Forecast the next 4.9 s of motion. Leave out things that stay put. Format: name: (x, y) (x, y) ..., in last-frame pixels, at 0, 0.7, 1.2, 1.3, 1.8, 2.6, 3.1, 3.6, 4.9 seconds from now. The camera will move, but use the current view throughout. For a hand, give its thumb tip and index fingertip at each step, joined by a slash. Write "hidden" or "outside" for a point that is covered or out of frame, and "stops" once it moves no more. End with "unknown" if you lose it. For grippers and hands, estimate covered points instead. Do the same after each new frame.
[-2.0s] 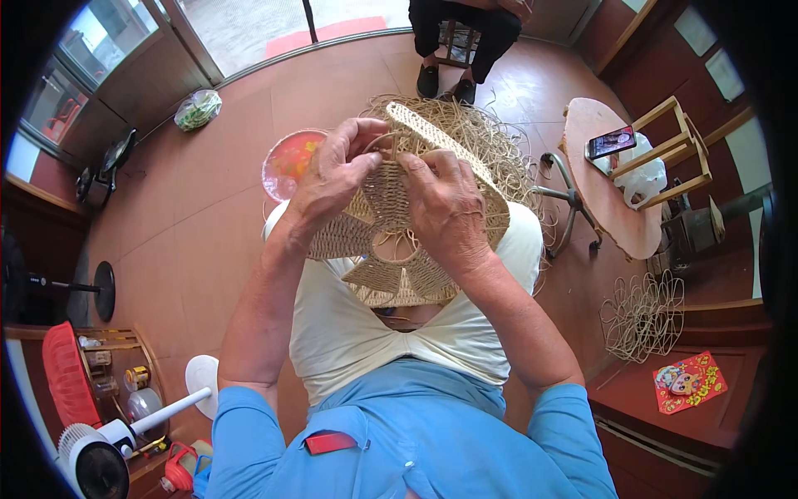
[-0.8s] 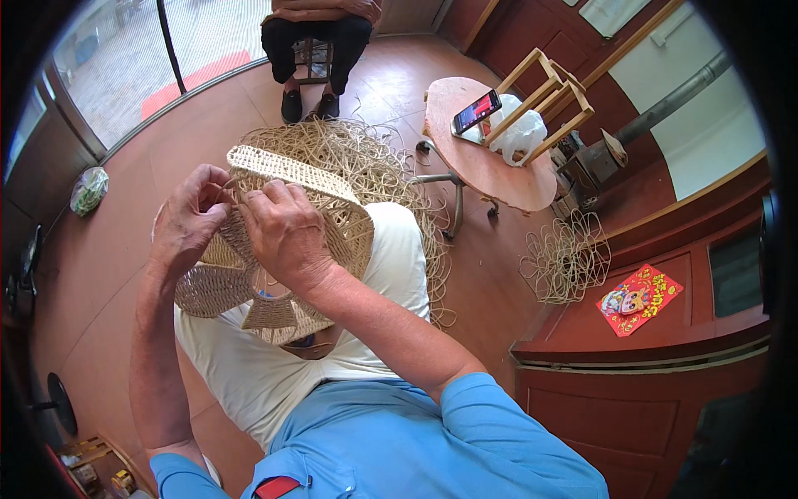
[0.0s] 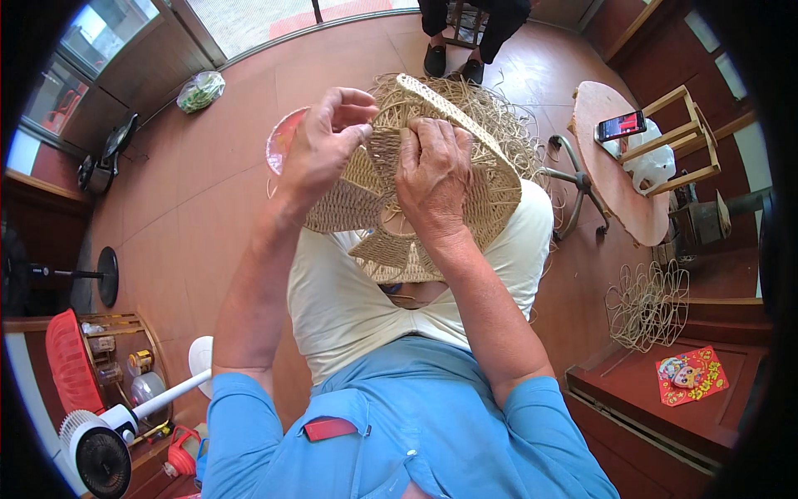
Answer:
flower-shaped woven basket: (394, 206) (396, 208) (400, 206) (403, 209) (411, 206) (407, 205) stops
left hand: (370, 125)/(369, 108) (383, 138)/(383, 128) (376, 140)/(377, 132) (377, 139)/(375, 131) (380, 141)/(376, 136) (375, 138)/(379, 131) (357, 122)/(358, 115) (389, 130)/(385, 129) (291, 169)/(307, 169)
right hand: (408, 131)/(408, 127) (409, 132)/(409, 132) (408, 142)/(408, 135) (408, 140)/(409, 134) (405, 139)/(405, 133) (401, 135)/(406, 140) (462, 160)/(461, 142) (459, 148)/(454, 137) (498, 158)/(500, 134)

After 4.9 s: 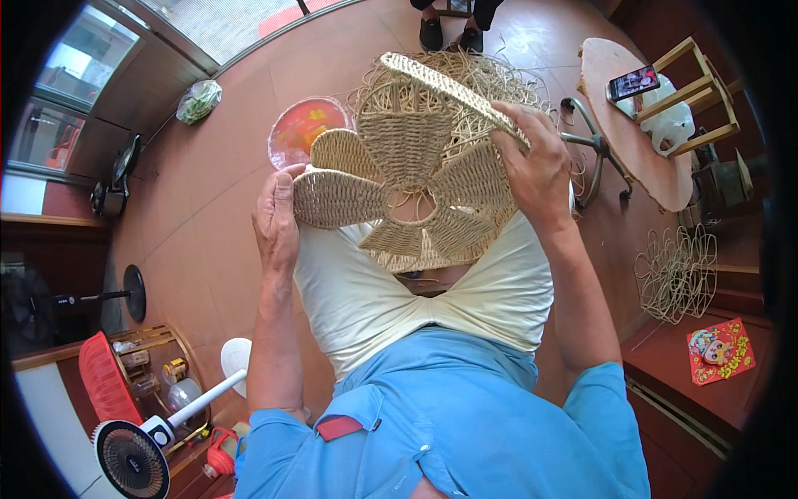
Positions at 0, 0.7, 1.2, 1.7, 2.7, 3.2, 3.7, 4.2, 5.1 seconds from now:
flower-shaped woven basket: (409, 187) (409, 190) (397, 166) (447, 172) (467, 167) (442, 184) (422, 192) (424, 195) (413, 201)
left hand: (285, 170)/(304, 166) (302, 170)/(311, 178) (311, 98)/(325, 103) (346, 116)/(355, 114) (353, 256)/(356, 236) (371, 260)/(384, 273) (398, 283)/(415, 299) (385, 279)/(399, 300) (390, 299)/(397, 320)
right hand: (502, 130)/(500, 103) (538, 156)/(541, 144) (555, 157)/(558, 143) (500, 118)/(504, 107) (509, 104)/(511, 110) (483, 94)/(495, 105) (413, 81)/(423, 84) (426, 99)/(434, 105) (532, 121)/(526, 105)

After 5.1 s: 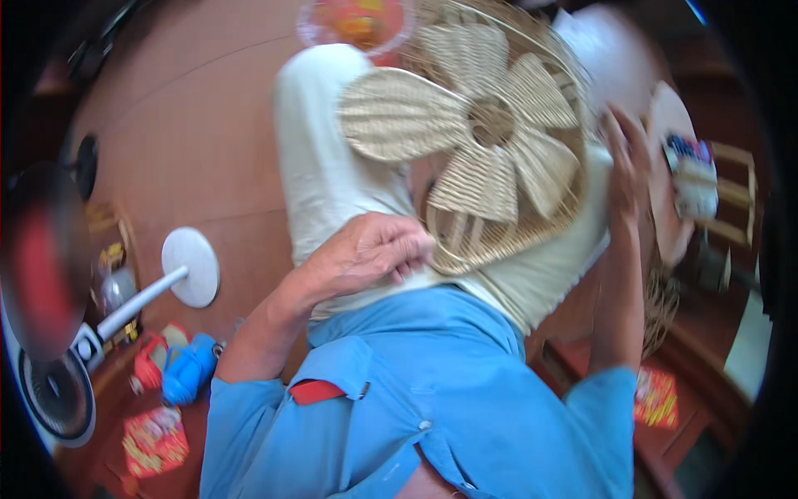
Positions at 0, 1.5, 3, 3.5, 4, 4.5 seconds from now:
long straw cord strand: hidden (274, 159) (300, 142) (332, 174) (392, 238) (300, 266)
left hand: (424, 234)/(417, 260) (285, 183)/(282, 179) (211, 142)/(214, 140) (269, 148)/(287, 109) (383, 235)/(388, 239) (431, 243)/(437, 240)
right hand: (614, 125)/(611, 107) (651, 196)/(653, 188) (619, 169)/(607, 172) (579, 202)/(550, 208) (576, 222)/(551, 220) (507, 244)/(503, 232)

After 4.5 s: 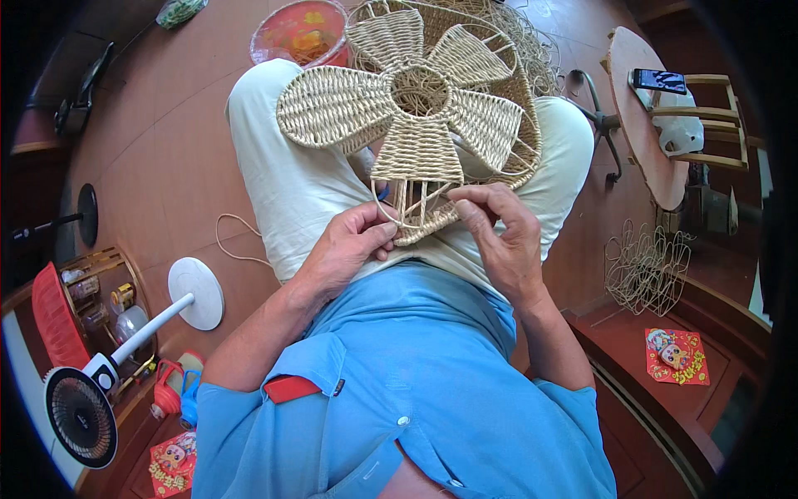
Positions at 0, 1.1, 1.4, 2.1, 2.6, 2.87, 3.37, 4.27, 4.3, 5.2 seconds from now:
long straw cord strand: (268, 263) (234, 229) (234, 229) (315, 299) (314, 292) (313, 292) (262, 260) (257, 257) (257, 258) (265, 263)
left hand: (392, 223)/(401, 220) (396, 226)/(395, 212) (386, 232)/(389, 230) (395, 244)/(398, 228) (399, 255)/(410, 227) (403, 260)/(411, 226) (393, 215)/(393, 217) (400, 217)/(401, 204) (400, 217)/(400, 203) (410, 242)/(410, 235)
right hand: (461, 207)/(456, 196) (401, 231)/(410, 221) (407, 261)/(406, 246) (400, 273)/(391, 261) (430, 236)/(430, 224) (413, 238)/(419, 223) (411, 230)/(425, 227) (422, 218)/(424, 210) (422, 219)/(423, 211) (417, 287)/(422, 287)

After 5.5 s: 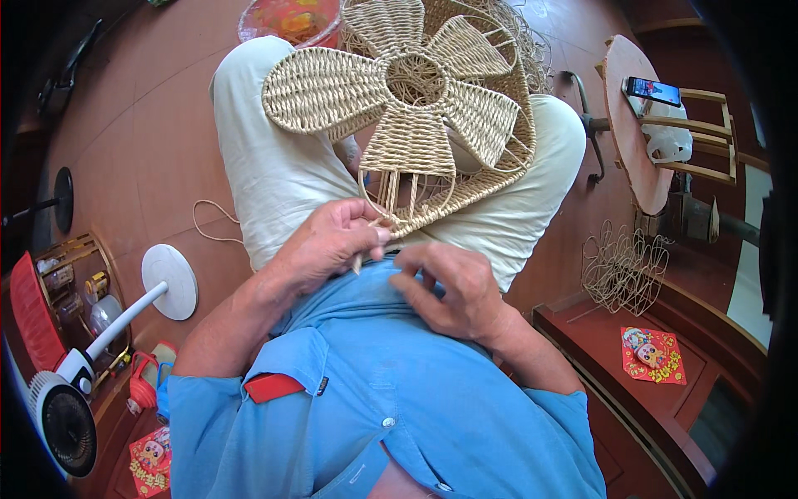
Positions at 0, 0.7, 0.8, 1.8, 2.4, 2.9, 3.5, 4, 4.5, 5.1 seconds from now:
long straw cord strand: (237, 241) (218, 224) (219, 227) (223, 236) (241, 244) (243, 256) (242, 259) (224, 240) (224, 238) (231, 229)
left hand: (388, 231)/(388, 228) (379, 215)/(391, 200) (377, 211)/(384, 194) (402, 241)/(392, 238) (394, 208)/(397, 210) (392, 199)/(406, 182) (387, 208)/(393, 192) (395, 239)/(392, 233) (387, 226)/(397, 222) (408, 204)/(410, 208)
right hand: (403, 277)/(403, 267) (403, 214)/(409, 199) (392, 215)/(403, 203) (399, 286)/(387, 277) (434, 208)/(426, 195) (406, 211)/(413, 197) (416, 235)/(424, 231) (407, 260)/(398, 245) (445, 237)/(448, 229) (444, 242)/(445, 226)

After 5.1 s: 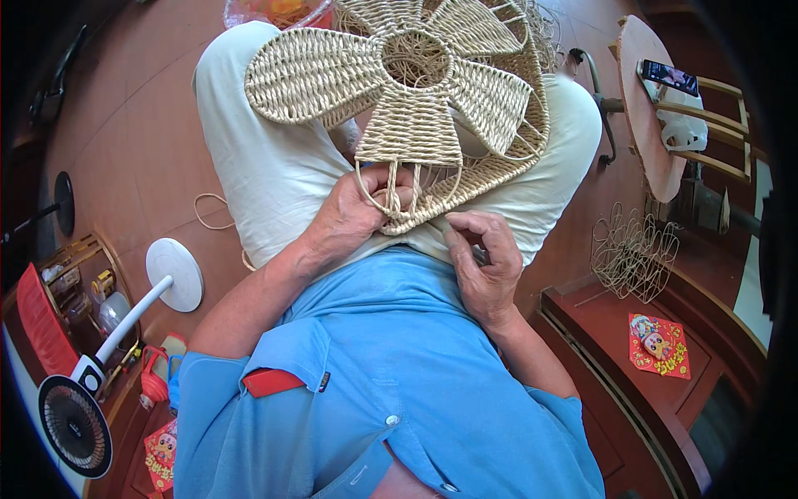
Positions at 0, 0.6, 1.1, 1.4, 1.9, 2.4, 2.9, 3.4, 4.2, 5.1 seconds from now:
long straw cord strand: (224, 228) (210, 225) (209, 228) (209, 229) (208, 230) (239, 260) stops
left hand: (411, 194)/(413, 196) (427, 193)/(431, 179) (434, 183)/(439, 157) (434, 182)/(443, 156) (430, 183)/(439, 155) (398, 205)/(406, 190) (376, 231)/(378, 231) stops
right hand: (449, 233)/(451, 217) (449, 205)/(438, 190) (454, 199)/(435, 186) (449, 203)/(436, 191) (444, 205)/(450, 194) (439, 231)/(453, 212) (408, 219)/(423, 209) (412, 210)/(414, 199) (408, 200)/(414, 198) (405, 205)/(408, 201)

